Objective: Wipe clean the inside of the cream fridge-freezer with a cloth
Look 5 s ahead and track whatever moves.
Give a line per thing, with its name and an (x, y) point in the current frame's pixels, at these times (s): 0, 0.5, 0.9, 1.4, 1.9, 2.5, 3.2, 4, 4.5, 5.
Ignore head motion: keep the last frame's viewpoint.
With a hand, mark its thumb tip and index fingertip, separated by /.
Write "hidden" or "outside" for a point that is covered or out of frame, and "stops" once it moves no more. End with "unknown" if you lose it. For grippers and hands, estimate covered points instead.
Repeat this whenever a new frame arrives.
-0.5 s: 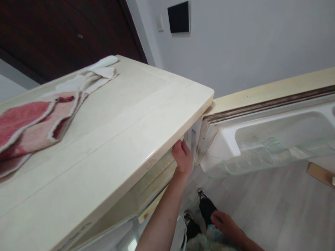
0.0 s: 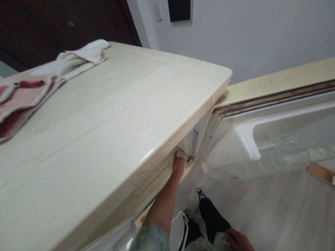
white cleaning cloth: (182, 156) (138, 197) (164, 180) (115, 208) outside outside (295, 119) outside outside outside
cream fridge door with clear shelves: (283, 125) (283, 125) (283, 125) (283, 125) (283, 125) (283, 125) (267, 130) (262, 138) (259, 139) (251, 138)
left hand: (187, 158)/(185, 154) (149, 198)/(146, 195) (160, 195)/(164, 187) (122, 223)/(118, 230) outside outside (306, 68)/(261, 93) (317, 70)/(265, 94) (317, 71)/(265, 96) (300, 73)/(260, 95)
right hand: (225, 235)/(227, 242) (221, 238)/(223, 245) (230, 243)/(232, 249) (224, 249)/outside (218, 244)/(219, 248) outside (271, 137)/(261, 121) outside outside outside

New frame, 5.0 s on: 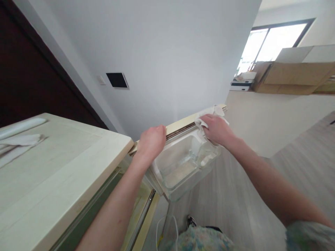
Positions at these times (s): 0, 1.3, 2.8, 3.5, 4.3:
white cleaning cloth: (208, 121) hidden (216, 137) (197, 151) (189, 150)

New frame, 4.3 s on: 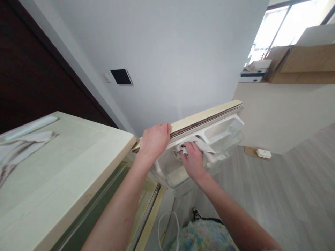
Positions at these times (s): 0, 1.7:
white cleaning cloth: (194, 146) (185, 160)
right hand: (185, 151)/(181, 147) (178, 166)/(175, 165)

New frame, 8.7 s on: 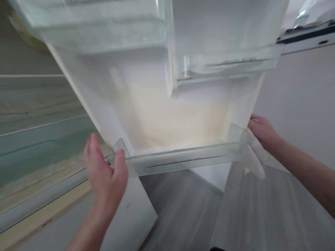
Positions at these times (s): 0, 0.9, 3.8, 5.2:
white cleaning cloth: (253, 155) (246, 99) (151, 122) hidden
cream fridge door with clear shelves: (170, 59) (169, 70) (176, 73) (181, 76)
left hand: (123, 152)/(105, 133) (178, 164)/(177, 150) (177, 165)/(178, 148) (179, 168)/(178, 150)
right hand: (236, 117)/(237, 120) (214, 109)/(210, 103) (159, 123)/(146, 118) unknown

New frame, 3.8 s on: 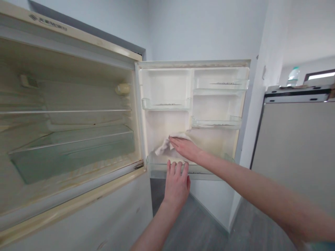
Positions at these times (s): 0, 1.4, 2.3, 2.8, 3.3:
white cleaning cloth: (172, 144) hidden (209, 168) (172, 167) (216, 172)
left hand: (185, 176)/(187, 164) (186, 178)/(187, 165) (187, 178)/(186, 166) (185, 180)/(180, 163) (182, 177)/(182, 166)

